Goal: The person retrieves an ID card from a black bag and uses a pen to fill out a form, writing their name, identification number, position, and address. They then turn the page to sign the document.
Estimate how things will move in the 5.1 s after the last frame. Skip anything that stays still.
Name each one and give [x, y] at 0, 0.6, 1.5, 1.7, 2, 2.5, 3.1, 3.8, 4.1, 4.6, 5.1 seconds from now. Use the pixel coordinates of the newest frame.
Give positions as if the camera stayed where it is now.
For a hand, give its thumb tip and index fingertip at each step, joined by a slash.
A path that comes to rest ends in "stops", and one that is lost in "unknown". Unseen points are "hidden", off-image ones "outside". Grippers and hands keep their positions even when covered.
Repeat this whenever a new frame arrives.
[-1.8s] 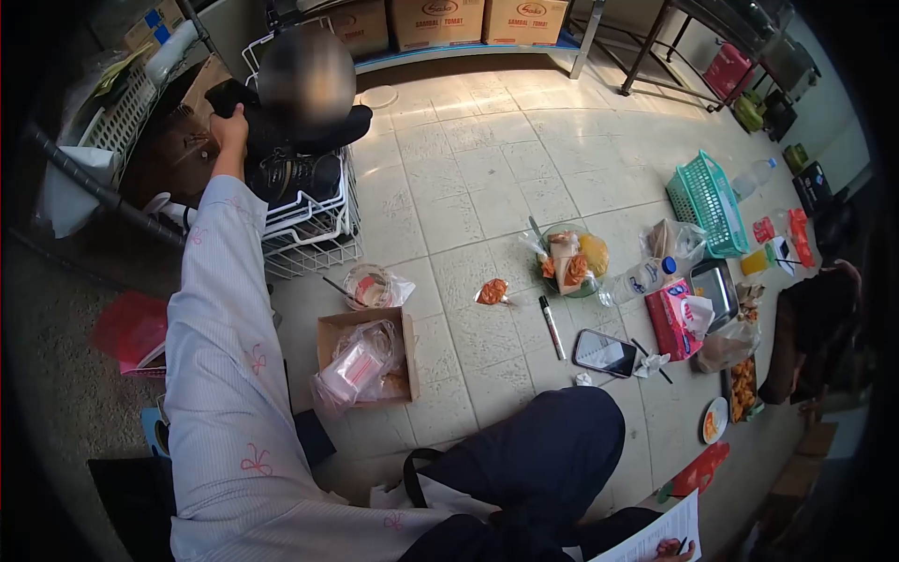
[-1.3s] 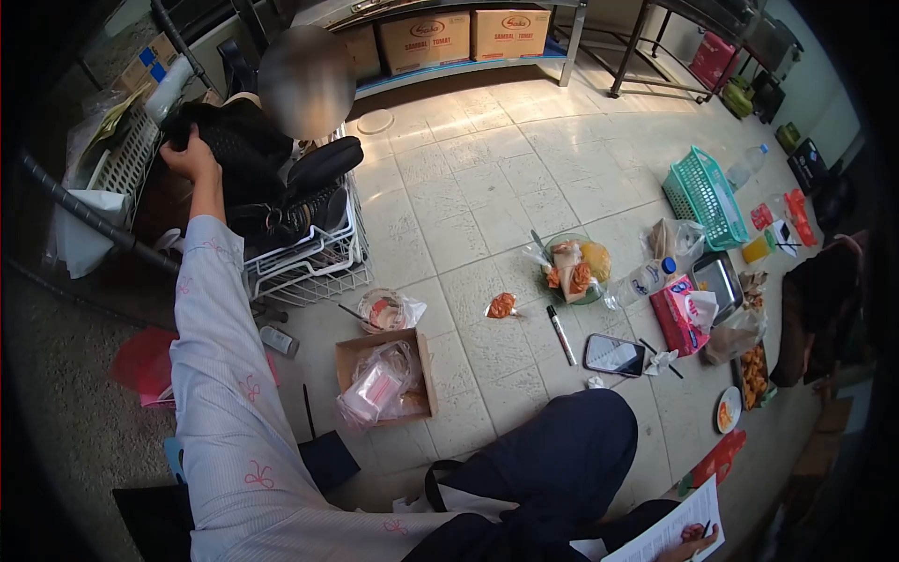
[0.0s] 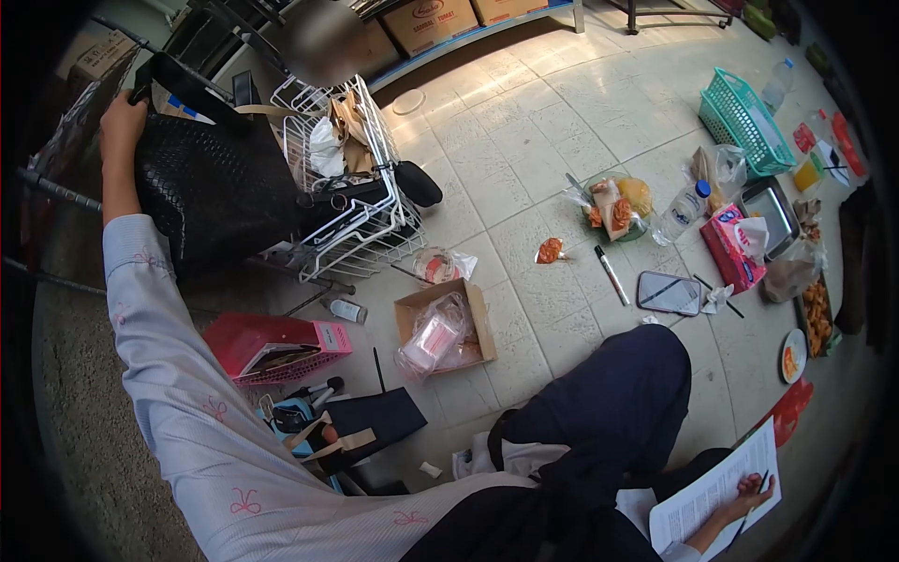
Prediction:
black woven handbag: [218, 183] [287, 383] [533, 332] [527, 333] [527, 337] [514, 328] [523, 319] [512, 327] [515, 339] [501, 358] [494, 355]
black pen with white label: [751, 503] [751, 501] [731, 533] [736, 527] [740, 520] stops
left hand: [140, 97]/[128, 89] [184, 312]/[168, 292] [496, 359]/[469, 352] [511, 394]/[494, 388] [517, 405]/[516, 385] [489, 329]/[486, 328] [529, 324]/[521, 310] [494, 311]/[486, 295] [487, 348]/[486, 325] [468, 360]/[472, 327] [465, 346]/[478, 317]
right hand: [765, 481]/[772, 473] [764, 500]/[767, 480] [755, 523]/[760, 497] [758, 516]/[761, 493] [762, 505]/[766, 484] [764, 501]/[768, 481] stops

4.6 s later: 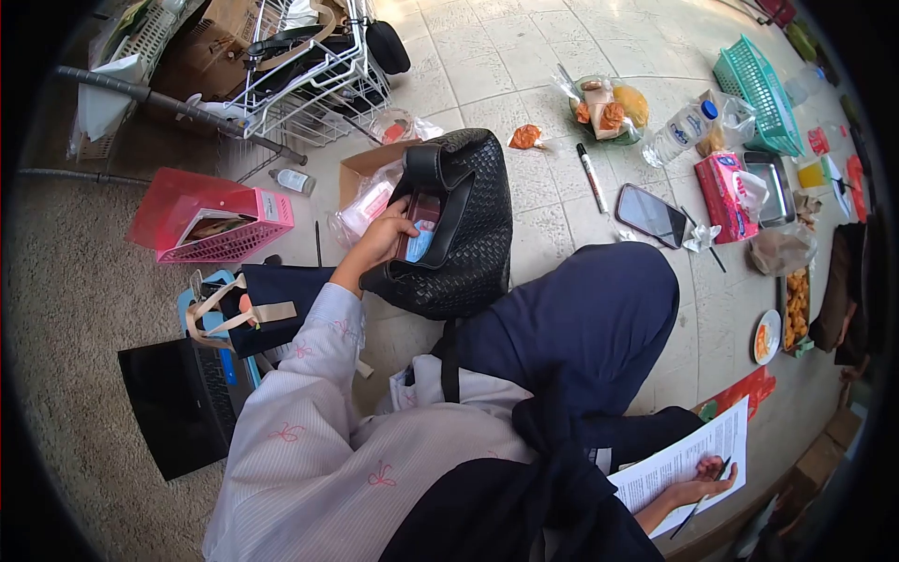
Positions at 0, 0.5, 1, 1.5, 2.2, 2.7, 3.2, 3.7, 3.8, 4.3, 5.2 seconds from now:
black woven handbag: [452, 232] [445, 226] [451, 208] [451, 203] [486, 222] [486, 219] [488, 223] [515, 247] [513, 244] [493, 219] [497, 228]
maroon wallet with blue ID card: [420, 228] [421, 209] [432, 186] [431, 192] [481, 221] hidden hidden hidden hidden hidden hidden
printed paper form: [685, 466] [689, 466] [691, 458] [691, 457] [683, 467] [680, 470] [682, 470] [688, 492] [686, 494] [680, 499] [677, 469]
black pen with white label: [702, 496] [707, 491] [712, 483] [711, 483] [700, 500] [695, 505] stops
left hand: [413, 229]/[424, 195] [412, 210]/[432, 183] [432, 190]/[461, 171] [438, 195]/[456, 167] [483, 248]/[466, 201] [487, 239]/[471, 202] [510, 265]/[507, 241] [634, 311]/[642, 282] [612, 300]/[621, 269] [497, 239]/[500, 214] [480, 243]/[481, 212]
right hand: [730, 482]/[733, 460] [732, 476]/[735, 457] [737, 466]/[737, 449] [736, 465]/[737, 449] [727, 487]/[730, 465] [725, 495]/[727, 470] [722, 500]/[727, 472] stops

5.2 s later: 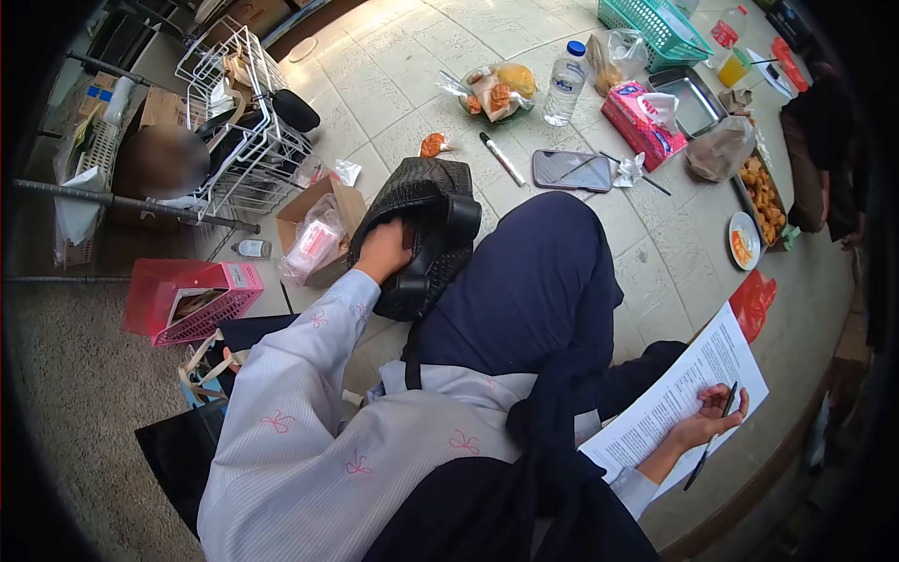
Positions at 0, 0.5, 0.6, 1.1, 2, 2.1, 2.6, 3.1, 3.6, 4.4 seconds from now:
black woven handbag: [419, 232] [417, 235] [411, 236] [414, 232] [417, 231] [417, 226] [396, 221] [393, 224] [392, 225] [419, 205]
maroon wallet with blue ID card: hidden hidden [386, 233] [389, 228] [396, 218] [391, 220] [368, 220] [363, 221] [363, 221] hidden
left hand: [410, 250]/[402, 223] [399, 252]/[389, 226] [381, 236]/[382, 221] [400, 252]/[389, 241] [396, 229]/[394, 207] [384, 219]/[379, 196] [345, 205]/[355, 201] [339, 206]/[349, 203] [338, 206]/[349, 203] [331, 170]/[329, 156]
right hand: [742, 419]/[740, 387] [742, 419]/[738, 387] [742, 418]/[738, 387] [741, 416]/[739, 386] [742, 415]/[739, 387] [742, 413]/[738, 385] [741, 404]/[737, 379] stops

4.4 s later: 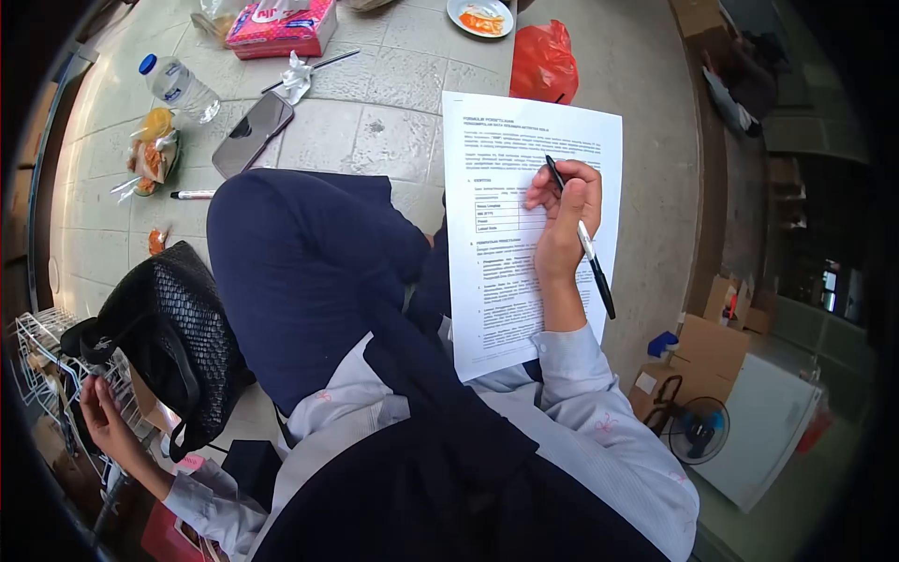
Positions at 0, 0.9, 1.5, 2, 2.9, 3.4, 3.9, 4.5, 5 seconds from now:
printed paper form: [527, 225] [522, 209] [523, 209] [521, 208] [522, 207] [522, 209] [522, 207] [521, 214] [532, 224]
black pen with white label: [582, 236] [588, 278] [590, 282] [585, 278] [583, 278] [586, 280] [586, 280] [602, 267] [618, 243]
left hand: [103, 381]/[96, 371] [506, 255]/[488, 232] [506, 251]/[495, 233] [502, 249]/[493, 232] unknown
right hand: [580, 181]/[557, 169] [554, 236]/[546, 238] [561, 234]/[552, 236] [548, 230]/[544, 233] [556, 229]/[543, 230] [554, 230]/[544, 231] [560, 230]/[546, 230] [577, 230]/[569, 227] [624, 190]/[592, 165]

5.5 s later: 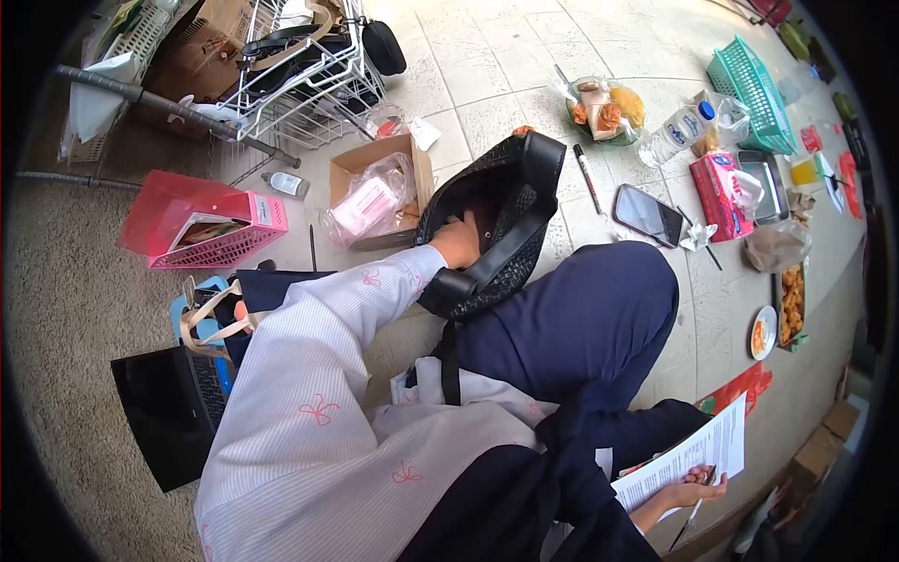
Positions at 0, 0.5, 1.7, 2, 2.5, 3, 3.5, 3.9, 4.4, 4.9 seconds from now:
black woven handbag: [494, 225] [484, 231] [458, 220] [458, 219] [458, 219] [458, 219] [513, 224] stops
maroon wallet with blue ID card: hidden [462, 219] [424, 212] [424, 212] [423, 213] [422, 213] hidden hidden hidden hidden
black pen with white label: [694, 509] [694, 509] [697, 505] [700, 505] [702, 503] [702, 504] [693, 500] [676, 513] [668, 515] [669, 509]
left hand: [480, 260]/[459, 214] [460, 216]/[458, 194] [417, 198]/[424, 183] [414, 193]/[424, 182] [414, 194]/[426, 184] [413, 194]/[426, 184] [457, 201]/[467, 168] [667, 469]/[725, 430] [657, 462]/[686, 456] [657, 461]/[686, 452]
right hand: [727, 487]/[724, 469] [726, 486]/[723, 470] [727, 483]/[726, 469] [728, 481]/[727, 467] [730, 478]/[728, 464] [729, 479]/[728, 466] [719, 484]/[709, 463] [690, 486]/[693, 479] [677, 487]/[682, 482] [680, 480]/[684, 476]

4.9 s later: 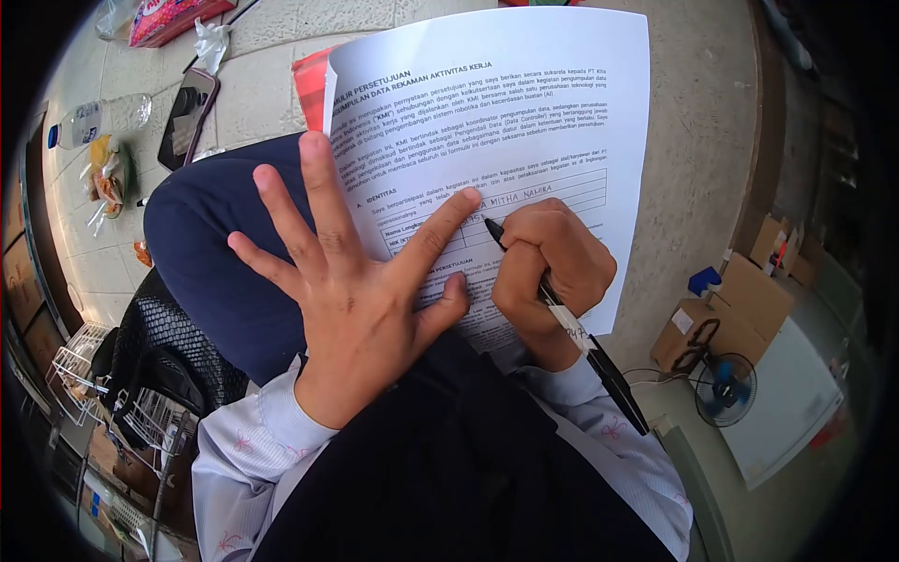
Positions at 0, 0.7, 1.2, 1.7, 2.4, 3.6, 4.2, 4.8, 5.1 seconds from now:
black woven handbag: [169, 348] [169, 348] [169, 348] [169, 348] [169, 348] [182, 376] stops
printed paper form: [489, 180] [487, 180] [486, 181] [487, 180] [468, 208] [487, 199] [487, 203] [482, 212] [480, 210]
black pen with white label: [566, 322] [579, 321] [577, 324] [584, 319] [588, 308] [609, 281] [602, 291] stops
right hand: [539, 233]/[521, 233] [554, 237]/[534, 236] [551, 233]/[530, 234] [559, 229]/[534, 233] [614, 249]/[575, 170] [589, 212]/[582, 134] [570, 213]/[574, 131] [561, 207]/[572, 127] [563, 208]/[572, 132]

